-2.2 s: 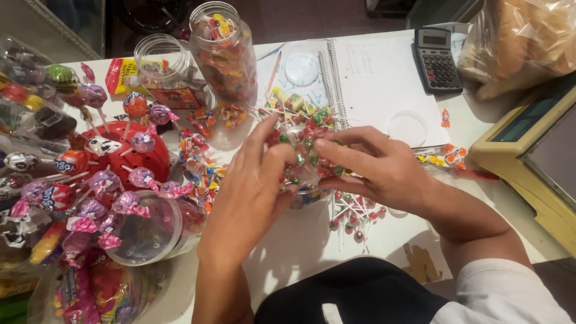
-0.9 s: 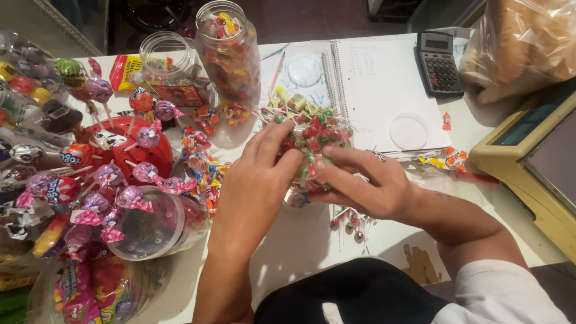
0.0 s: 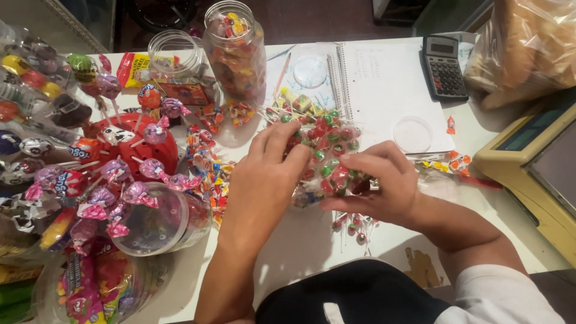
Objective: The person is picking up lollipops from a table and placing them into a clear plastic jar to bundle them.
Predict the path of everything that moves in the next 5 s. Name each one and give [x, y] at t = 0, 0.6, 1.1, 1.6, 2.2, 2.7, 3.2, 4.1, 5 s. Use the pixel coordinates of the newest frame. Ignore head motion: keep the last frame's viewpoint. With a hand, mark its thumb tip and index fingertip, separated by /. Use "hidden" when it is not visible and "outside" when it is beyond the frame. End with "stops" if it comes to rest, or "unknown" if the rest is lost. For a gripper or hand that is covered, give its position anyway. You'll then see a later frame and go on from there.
clear jar of red and green lollipops: [320, 162] [321, 162] [320, 163] [320, 163] [319, 160] [321, 157] [321, 157] [329, 165] [308, 170]
left hand: [297, 162]/[297, 159] [300, 161]/[299, 157] [308, 162]/[301, 159] [304, 163]/[300, 160] [295, 160]/[306, 146] [312, 174]/[297, 103] [331, 177]/[305, 97] [330, 174]/[314, 121] [319, 209]/[269, 98]
right hand: [326, 211]/[347, 159] [340, 189]/[344, 162] [330, 190]/[340, 156] [322, 189]/[335, 163] [302, 197]/[315, 171] [361, 183]/[364, 154] [364, 188]/[368, 98] [306, 156]/[273, 108] [379, 166]/[344, 73]

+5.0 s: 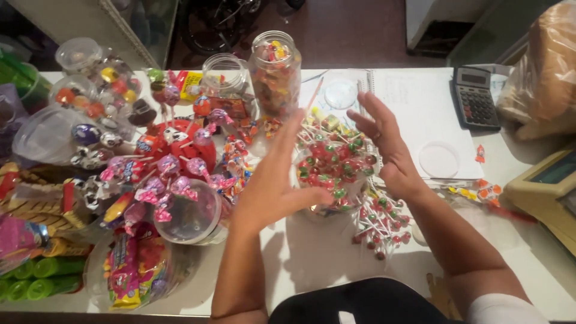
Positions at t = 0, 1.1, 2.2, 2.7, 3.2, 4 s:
clear jar of red and green lollipops: [331, 176] [333, 181] [345, 295] outside [287, 284] [324, 245]
pile of colorful wrapped candies: [236, 171] [236, 171] [236, 171] [236, 171] [236, 171] [239, 191]
left hand: [338, 208]/[302, 113] [338, 231]/[292, 151] outside/[278, 281] outside outside/[257, 247] [283, 170]/[262, 142]
right hand: [395, 177]/[369, 95] [347, 223]/[334, 174] outside/[330, 272] outside/[254, 311] outside/[288, 265] [336, 280]/[335, 203]

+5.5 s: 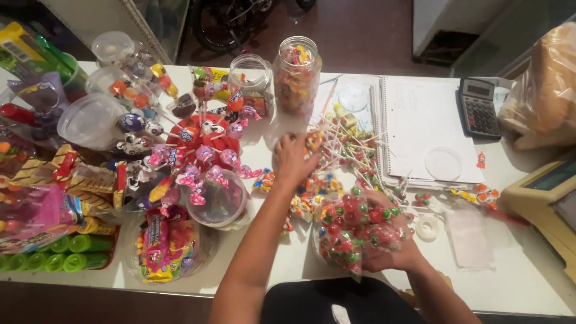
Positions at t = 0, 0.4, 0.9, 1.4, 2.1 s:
clear jar of red and green lollipops: [357, 231] [408, 233] [327, 129] [300, 117] [275, 125]
pile of colorful wrapped candies: [304, 191] [313, 207] [332, 218] [327, 220] [327, 219]
left hand: [318, 152]/[308, 137] [324, 177]/[303, 154] [340, 208]/[324, 180] [334, 193]/[307, 161] [334, 199]/[318, 165]
right hand: [364, 265]/[360, 198] [371, 251]/[374, 202] [312, 171]/[326, 143] [286, 133]/[301, 102] [278, 142]/[285, 107]

